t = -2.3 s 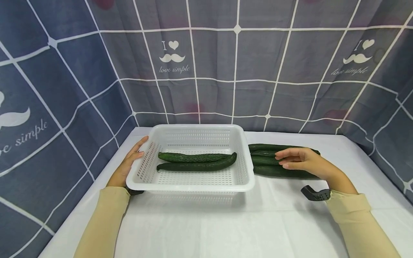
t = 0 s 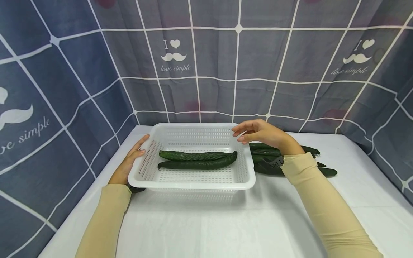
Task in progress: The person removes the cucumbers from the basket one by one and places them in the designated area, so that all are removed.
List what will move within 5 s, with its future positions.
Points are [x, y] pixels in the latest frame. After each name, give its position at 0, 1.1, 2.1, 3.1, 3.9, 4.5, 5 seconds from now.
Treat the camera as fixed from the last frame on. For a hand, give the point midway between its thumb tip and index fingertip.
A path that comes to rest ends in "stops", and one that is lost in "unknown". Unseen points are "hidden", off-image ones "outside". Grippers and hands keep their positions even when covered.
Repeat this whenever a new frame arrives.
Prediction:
right hand: [236, 137] [215, 134] [202, 139] [198, 144] [203, 153] [204, 157] [204, 157]

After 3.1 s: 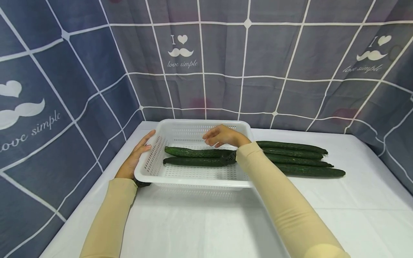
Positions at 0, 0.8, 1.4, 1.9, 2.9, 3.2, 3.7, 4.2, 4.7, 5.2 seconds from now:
bumpy green cucumber: [200, 153] [200, 153] [201, 153] [201, 153] [201, 147] [203, 145] [202, 143] [201, 140] [205, 138] [219, 138]
right hand: [203, 141] [208, 150] [209, 154] [210, 154] [208, 147] [209, 145] [209, 144] [212, 140] [221, 138] [236, 139]

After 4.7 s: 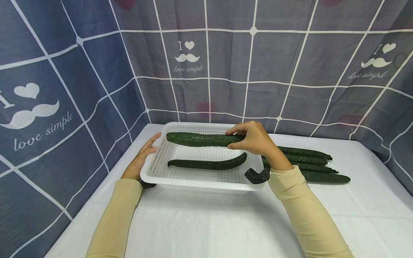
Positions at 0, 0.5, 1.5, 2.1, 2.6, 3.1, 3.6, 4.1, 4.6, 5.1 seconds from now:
bumpy green cucumber: [210, 140] [224, 141] [257, 149] [269, 157] [280, 159] [290, 164] [299, 169] [302, 177] [301, 184] [298, 183]
right hand: [226, 141] [241, 142] [271, 152] [284, 160] [297, 163] [307, 168] [315, 175] [321, 184] [318, 188] [315, 188]

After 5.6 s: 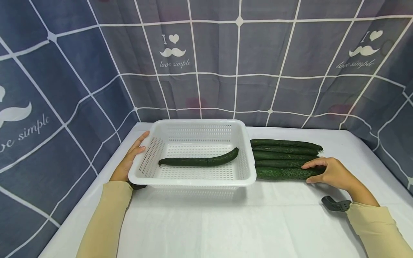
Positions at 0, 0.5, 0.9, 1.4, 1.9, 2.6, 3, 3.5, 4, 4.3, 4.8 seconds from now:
right hand: [304, 177] [304, 178] [305, 177] [306, 172] [302, 170] [293, 171] [284, 168] [271, 162] [255, 155] [247, 148] [235, 140]

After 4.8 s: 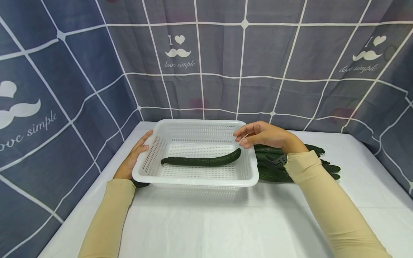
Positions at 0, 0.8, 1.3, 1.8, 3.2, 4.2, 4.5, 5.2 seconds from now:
curved dark green cucumber: [203, 162] [203, 162] [203, 162] [203, 162] [202, 162] [203, 159] [201, 154] [198, 142]
right hand: [238, 141] [219, 140] [212, 143] [207, 146] [208, 162] [208, 161] [206, 156] [200, 143]

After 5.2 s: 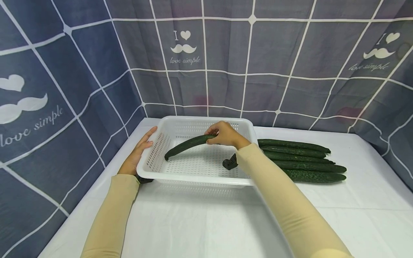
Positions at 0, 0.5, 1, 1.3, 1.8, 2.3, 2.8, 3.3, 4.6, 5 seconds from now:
curved dark green cucumber: [203, 139] [201, 135] [200, 135] [199, 133] [203, 131] [211, 132] [224, 136] [236, 142] [267, 159] [277, 164]
right hand: [204, 141] [200, 136] [200, 136] [201, 133] [211, 129] [222, 130] [237, 136] [252, 142] [286, 162] [298, 167]

